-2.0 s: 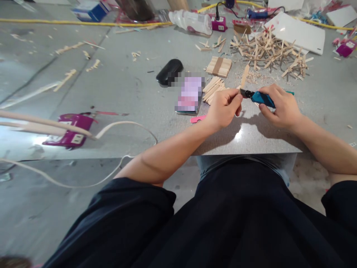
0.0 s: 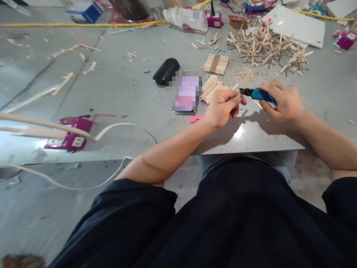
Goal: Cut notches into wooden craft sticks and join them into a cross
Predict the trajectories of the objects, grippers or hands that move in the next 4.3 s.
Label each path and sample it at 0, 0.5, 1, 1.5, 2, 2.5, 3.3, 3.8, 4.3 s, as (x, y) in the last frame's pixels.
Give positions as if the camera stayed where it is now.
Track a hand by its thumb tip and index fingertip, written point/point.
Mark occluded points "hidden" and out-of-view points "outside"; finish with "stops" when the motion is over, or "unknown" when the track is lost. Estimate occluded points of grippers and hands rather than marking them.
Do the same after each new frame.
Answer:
blue utility knife: (259, 95) (258, 96) (266, 89) (259, 95) (259, 96) (260, 98) (258, 96) (267, 92) (264, 92)
long wooden craft stick: (244, 84) (244, 85) (243, 86) (241, 82) (244, 85) (244, 87) (243, 87) (245, 93) (252, 100)
left hand: (245, 98)/(243, 107) (244, 99)/(241, 109) (244, 97)/(242, 106) (242, 94)/(244, 102) (242, 96)/(245, 104) (243, 99)/(245, 107) (243, 98)/(243, 107) (245, 101)/(248, 108) (251, 108)/(253, 116)
right hand: (260, 102)/(254, 89) (258, 104)/(252, 91) (265, 95)/(257, 83) (259, 95)/(265, 107) (259, 100)/(260, 107) (259, 103)/(253, 98) (255, 101)/(254, 90) (253, 97)/(262, 95) (246, 103)/(256, 106)

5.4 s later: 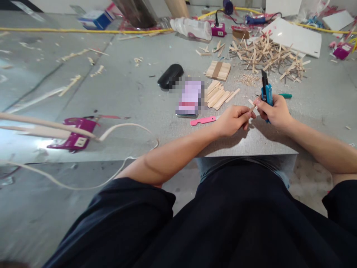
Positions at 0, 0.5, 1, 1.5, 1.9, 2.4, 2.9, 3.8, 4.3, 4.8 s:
blue utility knife: (268, 93) (268, 93) (266, 91) (260, 100) stops
long wooden craft stick: (254, 108) (249, 100) (243, 92) (243, 90) (244, 91) stops
left hand: (252, 115)/(255, 121) (249, 108)/(252, 115) (244, 101)/(248, 108) (243, 100)/(248, 108) (243, 101)/(247, 109) stops
right hand: (249, 98)/(262, 110) (256, 91)/(261, 94) (258, 96)/(259, 97) (257, 106)/(254, 91) (257, 105)/(254, 90) (257, 107)/(254, 91) stops

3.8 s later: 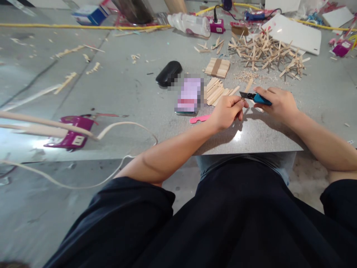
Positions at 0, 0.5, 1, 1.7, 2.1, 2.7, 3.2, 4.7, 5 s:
blue utility knife: (259, 98) (259, 99) (259, 100) (260, 100) (261, 99) (263, 95) (262, 97) (266, 92) (273, 88)
long wooden craft stick: (247, 90) (245, 91) (245, 91) (244, 90) (243, 91) (243, 93) (245, 93) (245, 98) (246, 95)
right hand: (256, 104)/(253, 89) (256, 105)/(253, 90) (256, 105)/(253, 91) (258, 105)/(254, 92) (258, 103)/(255, 91) (260, 99)/(259, 87) (259, 101)/(257, 89) (263, 96)/(262, 84) (267, 90)/(269, 84)

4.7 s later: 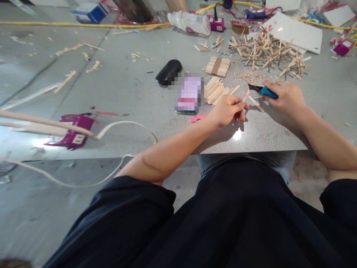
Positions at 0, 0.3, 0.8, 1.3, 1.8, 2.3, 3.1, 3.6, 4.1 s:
blue utility knife: (266, 92) (273, 87) (266, 91) (254, 113) (258, 119) stops
long wooden craft stick: (245, 98) (247, 94) (245, 90) (242, 83) (242, 83) (245, 85) (245, 91) (247, 93) (246, 98)
short wooden craft stick: (257, 103) (257, 103) (257, 103) (257, 103) (253, 103) (256, 103) (253, 97) (253, 100) (258, 103)
left hand: (245, 104)/(247, 111) (245, 102)/(247, 110) (245, 97)/(246, 106) (242, 93)/(245, 102) (243, 94)/(245, 103) (242, 96)/(246, 104) (244, 100)/(248, 106) (245, 104)/(245, 110) (243, 106)/(243, 110)
right hand: (263, 96)/(262, 84) (267, 89)/(269, 84) (266, 98)/(262, 90) (253, 118)/(252, 114) (256, 108)/(255, 111) (260, 106)/(261, 108) (250, 101)/(261, 104) (248, 105)/(262, 106) (250, 109)/(263, 111)

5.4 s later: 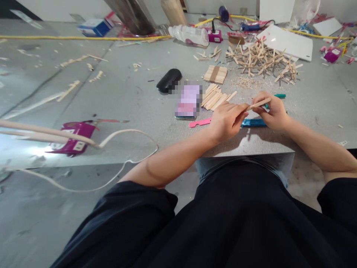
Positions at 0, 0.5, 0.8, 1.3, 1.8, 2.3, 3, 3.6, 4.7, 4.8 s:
long wooden craft stick: (257, 105) (257, 110) (254, 108) (252, 108) (252, 99) (251, 102) (250, 113) (251, 109) stops
short wooden craft stick: (253, 110) (254, 116) (250, 110) (249, 111) (250, 98) (248, 101) (251, 113) (251, 105) (249, 108) (249, 107)
left hand: (247, 113)/(250, 111) (249, 117)/(251, 114) (250, 111)/(249, 116) (251, 108)/(247, 117) (245, 106)/(247, 104) (244, 110)/(248, 107) (202, 103)/(183, 82) (202, 103)/(186, 82) stops

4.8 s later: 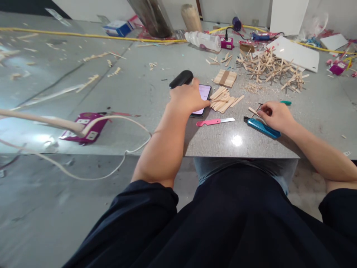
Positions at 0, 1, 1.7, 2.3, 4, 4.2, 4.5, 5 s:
blue utility knife: (262, 127) (258, 120) (258, 122) (258, 130) (276, 112) (274, 111) (275, 106) (276, 102)
left hand: (210, 104)/(197, 85) (218, 100)/(218, 97) (218, 98)/(220, 98) (215, 97)/(220, 95) (239, 160)/(238, 151) unknown
right hand: (257, 113)/(260, 114) (257, 125)/(257, 121) (257, 124)/(257, 120) (254, 125)/(252, 120) (264, 104)/(268, 89) (263, 102)/(269, 87) (265, 98)/(274, 85) (269, 98)/(275, 85)

